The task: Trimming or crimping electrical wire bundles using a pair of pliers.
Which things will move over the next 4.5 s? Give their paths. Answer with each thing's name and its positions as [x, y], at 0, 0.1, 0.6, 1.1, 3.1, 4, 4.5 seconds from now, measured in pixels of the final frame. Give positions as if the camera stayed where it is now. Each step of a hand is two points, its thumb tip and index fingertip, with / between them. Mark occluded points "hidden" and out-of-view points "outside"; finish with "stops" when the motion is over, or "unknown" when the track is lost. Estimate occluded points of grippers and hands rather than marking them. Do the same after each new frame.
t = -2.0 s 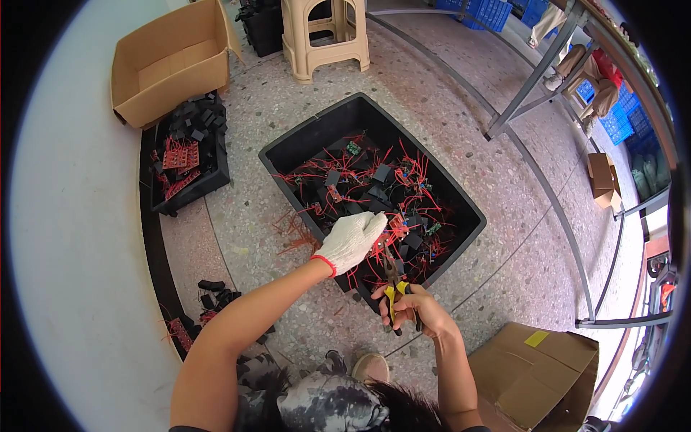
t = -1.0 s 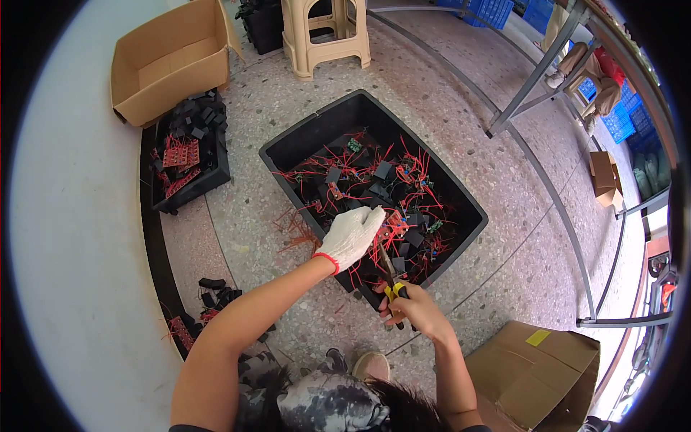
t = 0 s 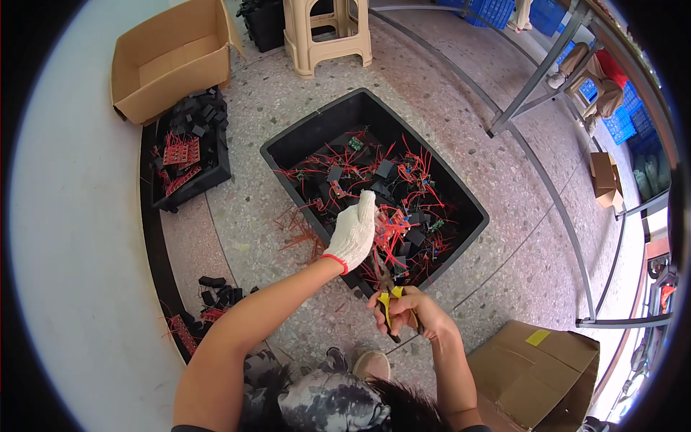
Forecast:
yellow-handled pliers: [389, 289] [390, 287] [427, 265] [392, 330] [360, 330] [350, 299] [394, 275]
red circuit board strip with wires: hidden hidden hidden [250, 319] [286, 304] [272, 277] [335, 248]
left hand: [370, 194]/[370, 218] [372, 191]/[373, 217] [322, 186]/[303, 181] [243, 329]/[245, 308] [278, 303]/[283, 306] [279, 244]/[283, 251] [366, 218]/[356, 227]
right hand: [391, 309]/[373, 302] [392, 309]/[370, 303] [431, 275]/[415, 250] [389, 357]/[376, 329] [354, 334]/[351, 320] [345, 312]/[340, 294] [389, 282]/[376, 280]

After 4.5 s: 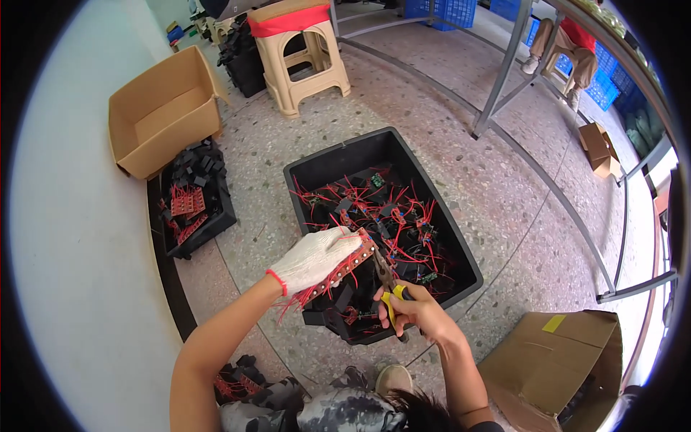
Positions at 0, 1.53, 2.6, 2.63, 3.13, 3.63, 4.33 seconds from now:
yellow-handled pliers: [393, 289] [396, 298] [389, 303] [388, 303] [392, 304] [391, 310] [391, 310]
red circuit board strip with wires: [335, 272] [353, 278] [356, 280] [357, 279] [362, 277] stops
left hand: [358, 241]/[352, 251] [375, 237]/[362, 251] [369, 252]/[357, 267] [369, 251]/[356, 267] [370, 247]/[355, 265] stops
right hand: [389, 296]/[378, 296] [392, 307]/[386, 301] [389, 309]/[376, 313] [389, 310]/[376, 313] [388, 312]/[383, 308] [388, 320]/[381, 316] [391, 317]/[382, 316]

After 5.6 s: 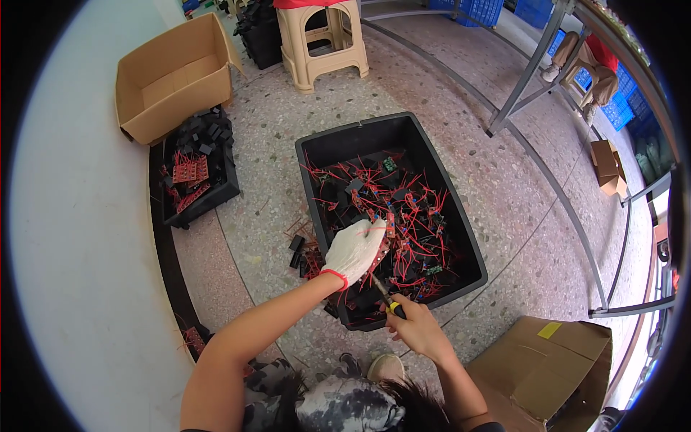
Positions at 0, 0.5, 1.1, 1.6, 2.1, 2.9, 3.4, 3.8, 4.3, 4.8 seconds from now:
yellow-handled pliers: [390, 303] [388, 315] [420, 337] [395, 351] [406, 260] [422, 263] [385, 342] [386, 334] [394, 304] [401, 301]
red circuit board strip with wires: [311, 257] [311, 257] [311, 257] [315, 284] [253, 298] [330, 262] [351, 296] [345, 283] [351, 287] [367, 279]
left hand: [382, 222]/[369, 241] [384, 230]/[378, 242] [313, 210]/[300, 213] [324, 275]/[320, 266] [265, 272]/[275, 270] [318, 255]/[325, 251] [355, 312]/[353, 291] [353, 284]/[343, 274] [366, 249]/[364, 251] [391, 239]/[379, 246]
right hand: [388, 314]/[387, 304] [387, 322]/[377, 321] [418, 359]/[405, 332] [397, 364]/[370, 356] [407, 256]/[396, 257] [416, 275]/[407, 260] [379, 354]/[372, 343] [378, 346]/[373, 330] [388, 315]/[380, 310] [397, 311]/[389, 302]

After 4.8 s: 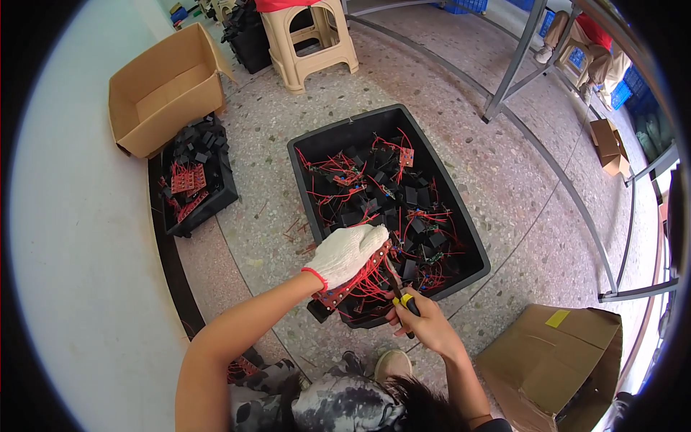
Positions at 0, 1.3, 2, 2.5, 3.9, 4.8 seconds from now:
yellow-handled pliers: [402, 296] [396, 297] [399, 296] [397, 298] [392, 297] [383, 302]
red circuit board strip with wires: [356, 276] [357, 272] [361, 260] [370, 260] [369, 258] [376, 248]
left hand: [386, 234]/[376, 241] [382, 221]/[368, 240] [370, 231]/[363, 239] [379, 237]/[363, 250] [374, 230]/[360, 250] [377, 224]/[365, 244]
right hand: [397, 306]/[389, 297] [393, 308]/[386, 304] [394, 303]/[381, 296] [395, 304]/[385, 298] [393, 305]/[378, 307] [377, 306]/[370, 301]

